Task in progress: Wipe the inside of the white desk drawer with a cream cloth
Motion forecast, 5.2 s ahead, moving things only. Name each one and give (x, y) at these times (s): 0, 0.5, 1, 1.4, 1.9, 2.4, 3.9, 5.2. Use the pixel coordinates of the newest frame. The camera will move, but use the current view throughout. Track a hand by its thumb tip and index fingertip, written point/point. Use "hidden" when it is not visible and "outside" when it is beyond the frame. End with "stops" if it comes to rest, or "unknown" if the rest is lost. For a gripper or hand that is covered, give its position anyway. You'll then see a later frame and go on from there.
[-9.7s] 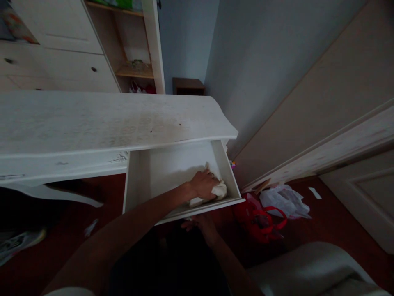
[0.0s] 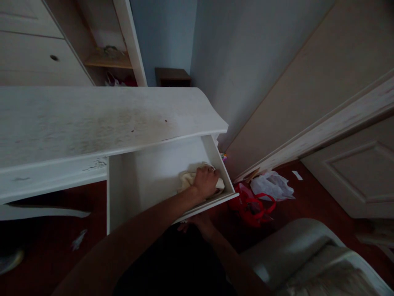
cream cloth: (197, 182) (197, 182) (196, 182) (184, 174) (140, 175) (138, 193) hidden (103, 120)
white desk drawer: (166, 183) (167, 182) (167, 182) (167, 182) (174, 186) (177, 185) (178, 184) (174, 186)
left hand: (219, 188)/(215, 176) (216, 181)/(214, 172) (215, 180)/(214, 171) (203, 166)/(197, 156) (158, 166)/(158, 155) (146, 199)/(161, 194) (146, 161)/(154, 148) (127, 127)/(126, 103)

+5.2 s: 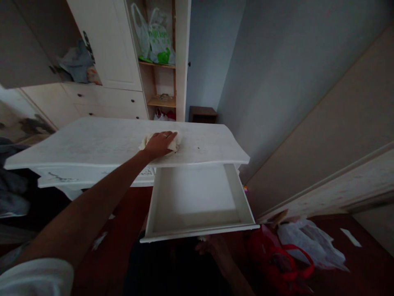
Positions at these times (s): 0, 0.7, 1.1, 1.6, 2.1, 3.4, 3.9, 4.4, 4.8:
cream cloth: (161, 142) (163, 141) (164, 141) (163, 141) (163, 142) (191, 176) (159, 184) (189, 185) (220, 182)
white desk drawer: (198, 201) (198, 191) (197, 177) (197, 173) stops
left hand: (174, 148)/(177, 133) (162, 142)/(158, 131) (162, 142)/(157, 132) (162, 142)/(156, 132) (164, 146)/(154, 132) (156, 143)/(159, 147) (149, 146)/(152, 146) stops
right hand: (207, 233)/(200, 238) (207, 208)/(200, 216) (202, 181)/(196, 187) (199, 166)/(193, 173) (197, 169)/(197, 178) (189, 178)/(187, 161) (164, 187)/(153, 179) (193, 189)/(184, 184) (225, 188)/(215, 179)

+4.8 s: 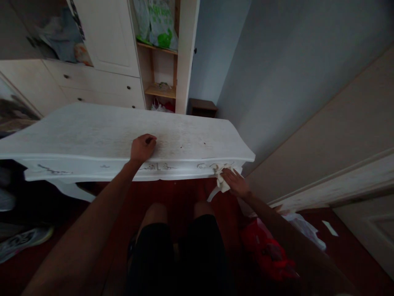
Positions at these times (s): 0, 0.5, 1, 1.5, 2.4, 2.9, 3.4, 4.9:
cream cloth: (223, 178) (200, 175) (170, 179) (201, 181) (241, 154) (205, 134) stops
left hand: (154, 140)/(157, 140) (156, 141)/(158, 140) (156, 142)/(158, 141) (156, 143)/(158, 141) (156, 143)/(158, 142) (157, 143)/(158, 142) (157, 143)/(158, 142) (197, 166)/(203, 170)
right hand: (229, 184)/(219, 176) (204, 180)/(204, 165) (176, 185)/(165, 175) (206, 186)/(197, 177) (238, 159)/(246, 142) (202, 140)/(205, 123) (203, 130)/(202, 120) (233, 135)/(234, 141)

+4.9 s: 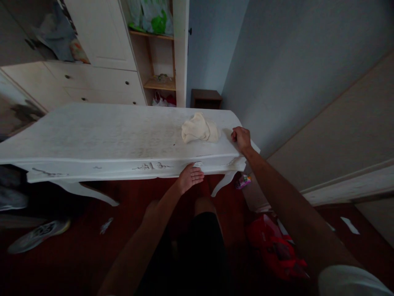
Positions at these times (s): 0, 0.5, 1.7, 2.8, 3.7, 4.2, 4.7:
cream cloth: (199, 130) (199, 130) (199, 130) (195, 131) (218, 178) (193, 178) (166, 178)
white desk drawer: (198, 166) (199, 168) (202, 203) stops
left hand: (193, 164)/(200, 169) (196, 167)/(204, 170) (211, 240)/(216, 247) (215, 240)/(215, 248) (209, 243)/(213, 245) (207, 244)/(211, 245) (207, 247)/(211, 247)
right hand: (233, 129)/(235, 136) (232, 129)/(232, 135) (232, 130)/(231, 137) (188, 134)/(190, 127) (218, 173)/(220, 167) unknown

